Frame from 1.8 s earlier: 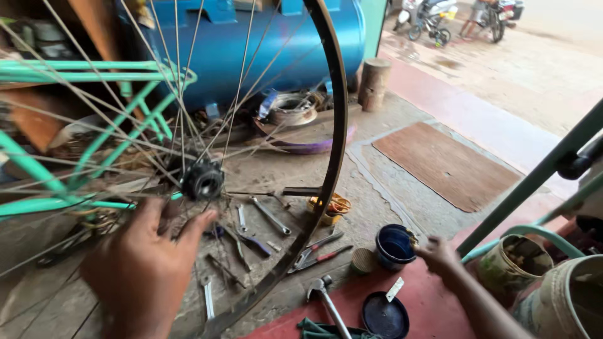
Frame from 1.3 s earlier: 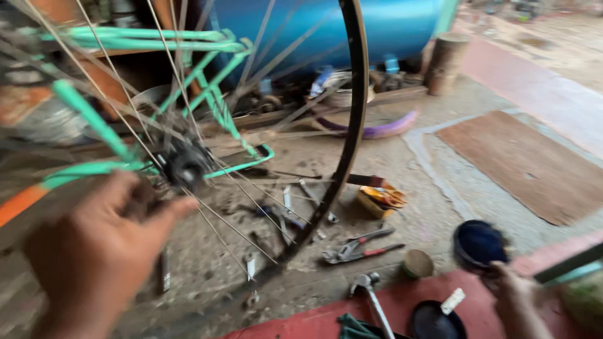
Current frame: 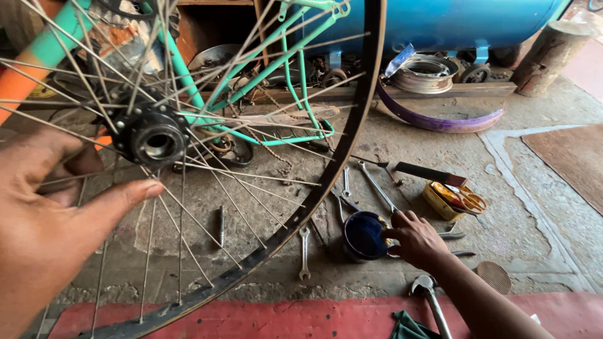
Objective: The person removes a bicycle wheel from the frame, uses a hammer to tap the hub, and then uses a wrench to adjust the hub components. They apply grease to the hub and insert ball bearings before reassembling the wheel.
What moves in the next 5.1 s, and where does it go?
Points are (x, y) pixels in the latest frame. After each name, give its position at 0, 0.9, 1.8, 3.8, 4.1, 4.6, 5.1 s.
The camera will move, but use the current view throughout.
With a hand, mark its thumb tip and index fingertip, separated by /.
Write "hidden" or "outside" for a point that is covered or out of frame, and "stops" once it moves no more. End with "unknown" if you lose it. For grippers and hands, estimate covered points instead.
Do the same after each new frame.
spoked bicycle wheel without tire: (149, 134) (119, 62) outside (59, 13) outside outside outside
left hand: (153, 185)/(115, 169) (183, 148)/(106, 133) (118, 96)/(41, 103) (137, 115)/(79, 113) (83, 91)/(56, 104) unknown
right hand: (389, 253)/(379, 236) (297, 125)/(273, 49) outside (165, 21)/outside outside unknown

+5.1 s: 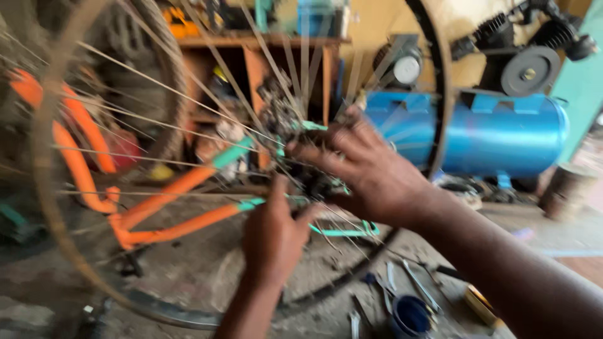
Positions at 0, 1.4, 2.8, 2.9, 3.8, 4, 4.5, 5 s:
spoked bicycle wheel without tire: (297, 174) (328, 194) (291, 164) (291, 165) (303, 163) (301, 166) (292, 173) (300, 173)
left hand: (324, 208)/(289, 180) (336, 212)/(315, 198) (326, 195)/(289, 184) (324, 199)/(289, 186) (338, 196)/(300, 176) (333, 192)/(300, 183) (321, 200)/(287, 190) (326, 200)/(293, 192)
right hand: (325, 200)/(300, 145) (439, 327)/(431, 324) (330, 224)/(322, 175) (326, 232)/(322, 174) (365, 216)/(344, 176) (341, 195)/(328, 181) (389, 176)/(359, 163) (350, 224)/(332, 185)

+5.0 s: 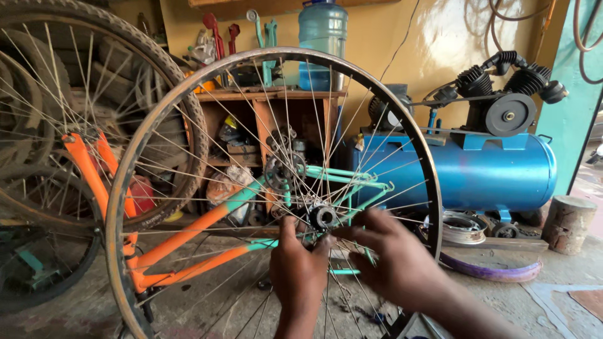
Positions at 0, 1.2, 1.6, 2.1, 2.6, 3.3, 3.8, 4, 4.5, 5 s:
spoked bicycle wheel without tire: (309, 213) (350, 241) (339, 235) (339, 235) (347, 237) (339, 232) (333, 232) (336, 232) (340, 232) (345, 233)
left hand: (332, 236)/(303, 229) (362, 262)/(337, 247) (353, 256)/(326, 242) (351, 257)/(322, 242) (356, 259)/(332, 241) (352, 257)/(321, 231) (344, 260)/(322, 225) (348, 260)/(324, 221) (356, 260)/(327, 219) (358, 262)/(335, 218)
right hand: (354, 256)/(336, 222) outside (480, 319)/(481, 300) outside outside (498, 269)/(507, 250) (409, 244)/(355, 233) (399, 245)/(348, 238) (403, 243)/(353, 235) (429, 245)/(389, 239)

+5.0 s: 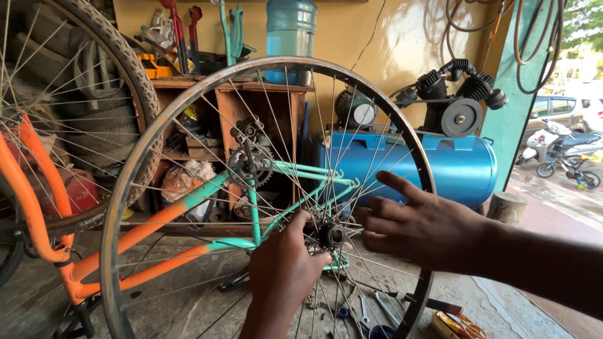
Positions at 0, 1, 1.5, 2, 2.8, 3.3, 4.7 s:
spoked bicycle wheel without tire: (316, 230) (309, 209) (303, 204) (298, 200) (299, 199) (294, 204) (292, 208)
left hand: (328, 259)/(305, 214) (329, 237)/(301, 232) (286, 253)/(280, 248) (317, 232)/(291, 228) (323, 228)/(294, 219) (314, 232)/(288, 227) (310, 238)/(280, 216)
right hand: (399, 240)/(360, 235) (361, 244)/(338, 225) (316, 229)/(315, 215) (308, 247)/(317, 218) (354, 262)/(343, 206) (348, 269)/(330, 228) (368, 228)/(353, 212)

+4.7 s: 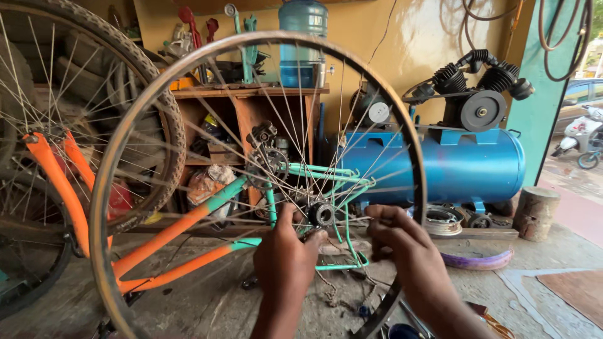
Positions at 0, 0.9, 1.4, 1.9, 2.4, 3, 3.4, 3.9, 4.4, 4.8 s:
spoked bicycle wheel without tire: (305, 209) (312, 225) (313, 220) (314, 215) (315, 216) (320, 213) (318, 212) (321, 211) (311, 211) (342, 200)
left hand: (323, 237)/(295, 216) (332, 251)/(302, 214) (331, 246)/(307, 222) (334, 241)/(307, 210) (334, 243)/(308, 218) (338, 240)/(313, 217) (337, 238)/(310, 217) (339, 235)/(314, 217) (326, 231)/(294, 215) (342, 223)/(317, 216)
right hand: (378, 226)/(363, 212) (375, 236)/(328, 227) (356, 274)/(336, 230) (369, 261)/(338, 219) (371, 261)/(342, 216) (355, 250)/(342, 226) (352, 263)/(348, 228) (337, 268)/(338, 212) (491, 185)/(496, 167) (357, 226)/(340, 226)

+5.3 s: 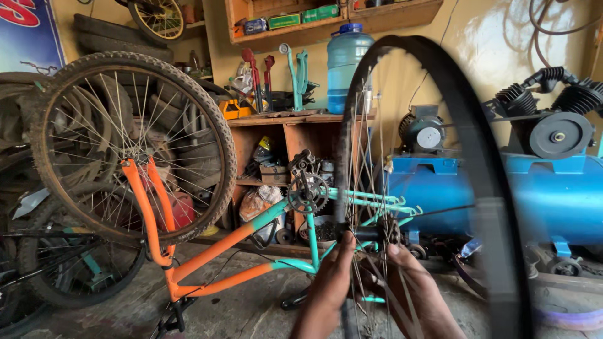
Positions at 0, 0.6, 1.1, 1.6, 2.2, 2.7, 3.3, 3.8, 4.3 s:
spoked bicycle wheel without tire: (377, 234) (393, 238) (370, 256) (343, 257) (355, 269) (352, 270) (355, 274) (350, 270) (350, 271)
left hand: (348, 235)/(358, 249) (348, 258)/(325, 220) (378, 286)/(340, 245) (354, 279)/(336, 260) (362, 293)/(343, 275) (360, 292)/(342, 274) (362, 296)/(343, 276) (357, 293)/(341, 275) (357, 292)/(341, 275)
right hand: (393, 250)/(370, 247) (377, 270)/(438, 220) (373, 285)/(399, 224) outside/(482, 329) outside outside outside outside outside

